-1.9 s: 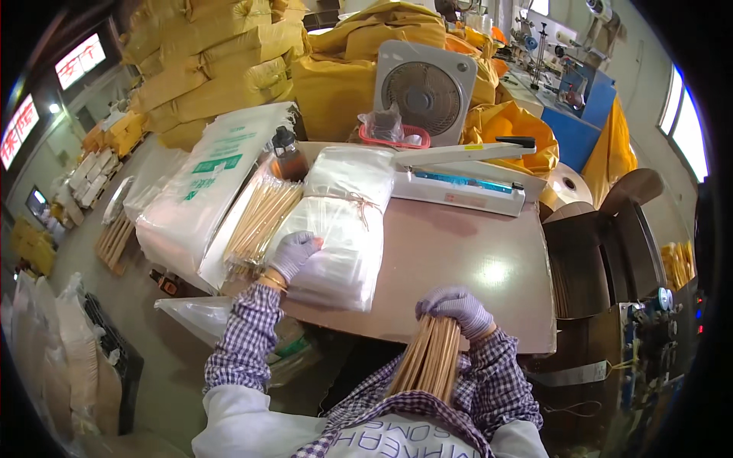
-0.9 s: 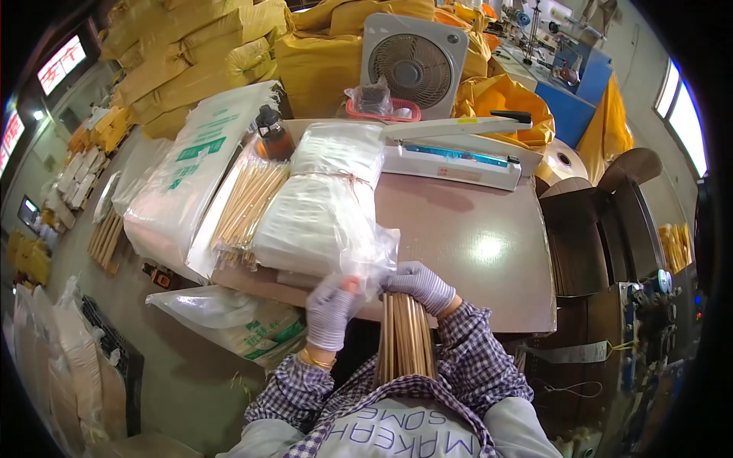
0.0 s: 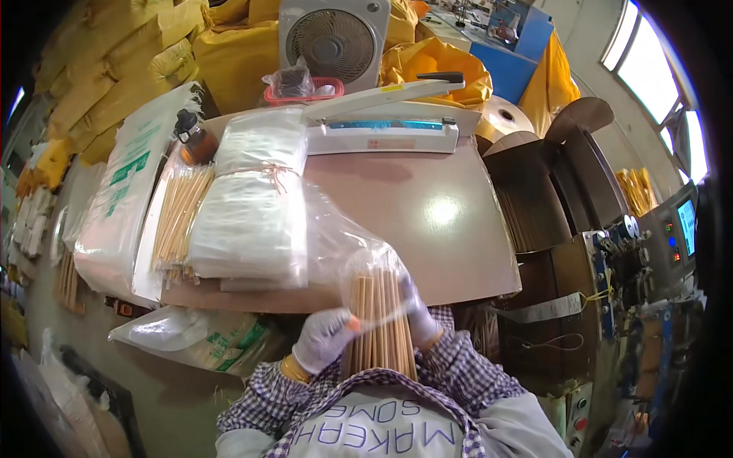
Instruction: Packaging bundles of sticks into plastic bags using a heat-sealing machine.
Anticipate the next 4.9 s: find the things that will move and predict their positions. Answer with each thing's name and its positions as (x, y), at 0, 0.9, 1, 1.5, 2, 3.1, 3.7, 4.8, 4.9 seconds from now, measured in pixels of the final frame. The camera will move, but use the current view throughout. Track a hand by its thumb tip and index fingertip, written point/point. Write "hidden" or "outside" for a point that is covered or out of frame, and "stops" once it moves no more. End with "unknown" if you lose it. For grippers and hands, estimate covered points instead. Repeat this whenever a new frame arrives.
bundle of wooden sticks: (379, 324) (386, 224) (386, 222) (378, 228) (380, 228) (373, 227) stops
clear plastic bag: (355, 261) (387, 220) (388, 219) (380, 229) (381, 230) (374, 227) stops
left hand: (358, 326)/(362, 331) (381, 278)/(369, 284) (378, 275)/(368, 279) (406, 244)/(399, 231) (405, 245)/(400, 231) (610, 451)/(609, 448) unknown
right hand: (409, 278)/(370, 278) (380, 276)/(383, 258) (396, 288)/(395, 279) (504, 224)/(524, 219) (508, 225)/(526, 224) (511, 224)/(522, 225) stops

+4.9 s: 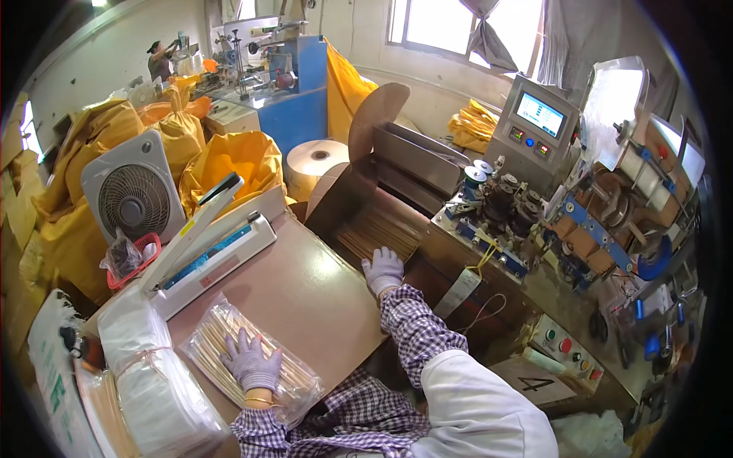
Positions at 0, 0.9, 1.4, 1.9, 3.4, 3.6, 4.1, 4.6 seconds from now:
bundle of wooden sticks: (250, 361) (250, 361) (250, 361) (250, 361) (271, 403) hidden hidden hidden
clear plastic bag: (250, 361) (250, 361) (250, 361) (250, 361) (267, 399) (286, 406) (183, 312) (213, 368)
bundle of wooden sticks: (376, 235) (373, 237) (331, 234) (339, 289) (291, 431) hidden hidden hidden
left hand: (278, 353)/(257, 338) (308, 315)/(293, 297) (338, 242)/(311, 241) (336, 325)/(311, 279) (304, 448)/(301, 443) (245, 404)/(247, 398) (75, 302)/(83, 315) (126, 378)/(130, 368)
right hand: (365, 261)/(377, 255) (372, 245)/(390, 227) (335, 236)/(329, 244) (325, 337)/(329, 254) (332, 441)/(332, 428) (269, 374)/(263, 366) (187, 246)/(178, 241) (232, 296)/(215, 294)

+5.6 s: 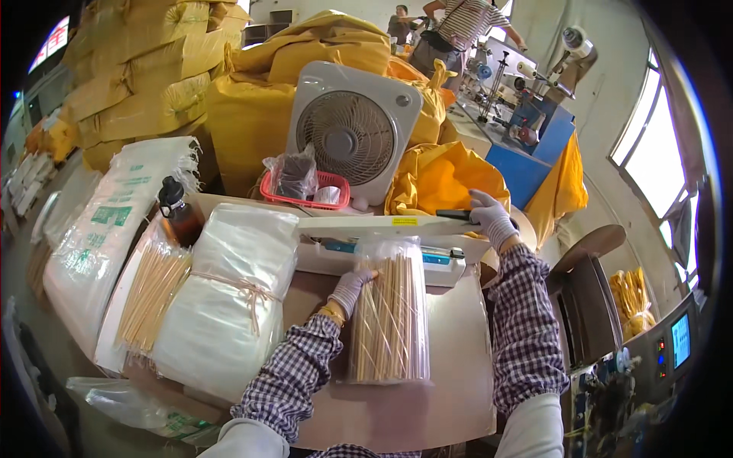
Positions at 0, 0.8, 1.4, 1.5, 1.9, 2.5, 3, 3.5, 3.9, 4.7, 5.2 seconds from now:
clear plastic bag: (389, 311) (387, 312) (385, 321) (387, 318) (387, 318) (376, 347) (159, 431) (160, 416) (152, 411) hidden hidden
white heat sealer with lever: (384, 243) (380, 245) (368, 250) (358, 238) (369, 232) (384, 250) stops
large white sack with green print: (143, 406) (143, 406) (143, 406) (143, 406) (143, 406) (144, 439) outside (182, 452) (192, 454) outside (145, 415)
left hand: (372, 272)/(378, 275) (373, 269)/(374, 275) (372, 294)/(353, 291) (360, 320)/(345, 302) (64, 379)/(52, 387) (106, 443)/(115, 450) unknown
right hand: (477, 211)/(476, 190) (466, 214)/(461, 194) (447, 256)/(445, 230) (452, 249)/(450, 229) (456, 241)/(459, 214) (400, 331)/(397, 330) (187, 433)/(179, 427) (188, 422)/(177, 405) (181, 426)/(170, 406) (172, 437)/(171, 427) (267, 417)/(253, 403)

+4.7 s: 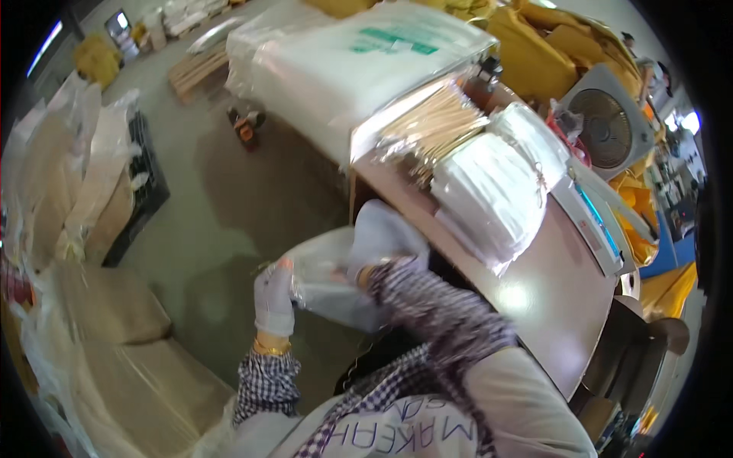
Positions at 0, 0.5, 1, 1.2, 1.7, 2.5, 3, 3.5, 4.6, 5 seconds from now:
large white sack with green print: (344, 269) (342, 213) (399, 225) stops
bundle of wooden sticks: hidden hidden hidden (615, 365) (599, 334) (592, 358) (548, 357) (527, 337) (516, 323) (556, 243)
clear plastic bag: hidden hidden hidden hidden hidden hidden (489, 203) (520, 246) (530, 285) (554, 237)
left hand: (284, 260)/(292, 275) (244, 151)/(248, 164) (578, 306)/(579, 294) (592, 336)/(593, 316) (607, 330)/(601, 300) (568, 341)/(560, 345) (503, 205)/(499, 189) (545, 242)/(536, 249) (498, 358)/(506, 353) (565, 339)/(575, 334)
right hand: (350, 252)/(352, 242) (529, 269)/(526, 252) (592, 335)/(611, 323) (605, 312)/(620, 316) (589, 332)/(583, 334) (606, 337)/(621, 301) (563, 315)/(553, 311) (525, 275)/(516, 267) (526, 348)/(514, 320) (555, 286)/(552, 278)

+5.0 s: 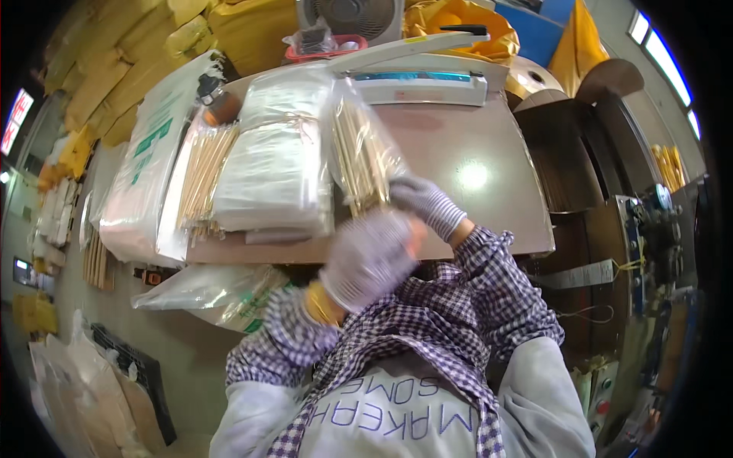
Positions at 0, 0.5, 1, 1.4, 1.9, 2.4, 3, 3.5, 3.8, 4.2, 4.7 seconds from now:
bundle of wooden sticks: (362, 155) (376, 176) stops
clear plastic bag: (362, 149) (375, 173) stops
bundle of wooden sticks: hidden (550, 183) (550, 183) (550, 183) (550, 183) (550, 183) (550, 183) (563, 173) (537, 187) (532, 180) (520, 180)
left hand: (415, 247)/(424, 230) (420, 320)/(412, 316) (417, 311)/(414, 314) (409, 303)/(401, 298) (377, 288)/(368, 283) (385, 125)/(375, 102) unknown
right hand: (392, 191)/(388, 185) (518, 198)/(516, 197) (512, 191)/(511, 190) (513, 191)/(512, 191) (512, 193)/(512, 193) (512, 192)/(513, 192) (499, 154)/(497, 156) (532, 133)/(533, 132) (552, 179)/(570, 179) (529, 175)/(550, 176) (535, 167)/(550, 174)

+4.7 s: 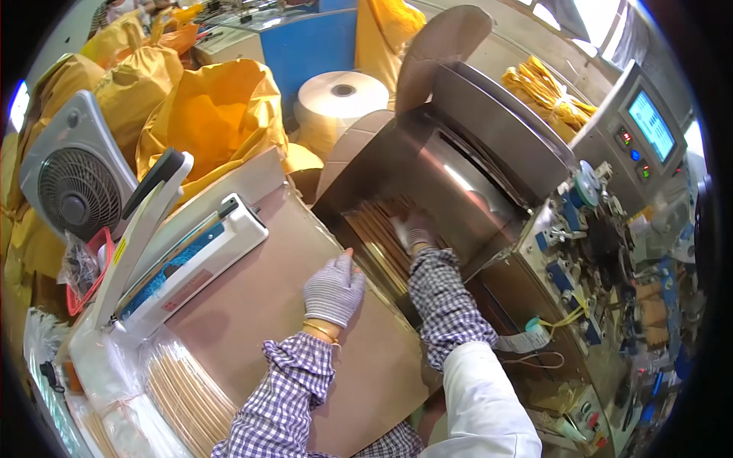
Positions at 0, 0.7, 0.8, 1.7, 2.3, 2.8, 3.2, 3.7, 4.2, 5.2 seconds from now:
white heat sealer with lever: (181, 259) (181, 259) (181, 259) (181, 259) (181, 259) (181, 259) (181, 259) (184, 254) (205, 241) (199, 204)
bundle of wooden sticks: (189, 395) (189, 395) (189, 395) (193, 441) hidden hidden hidden hidden hidden hidden
clear plastic bag: (187, 389) (187, 389) (187, 389) (191, 420) outside (102, 394) (164, 422) (221, 334) (263, 301) (263, 267)
bundle of wooden sticks: (384, 240) (359, 384) (344, 397) outside hidden hidden hidden hidden hidden hidden
left hand: (355, 271)/(349, 253) (364, 415)/(285, 327) (359, 424)/(291, 346) outside outside unknown
right hand: (394, 218)/(417, 208) outside/(363, 294) outside/(344, 319) outside/(255, 446) outside unknown

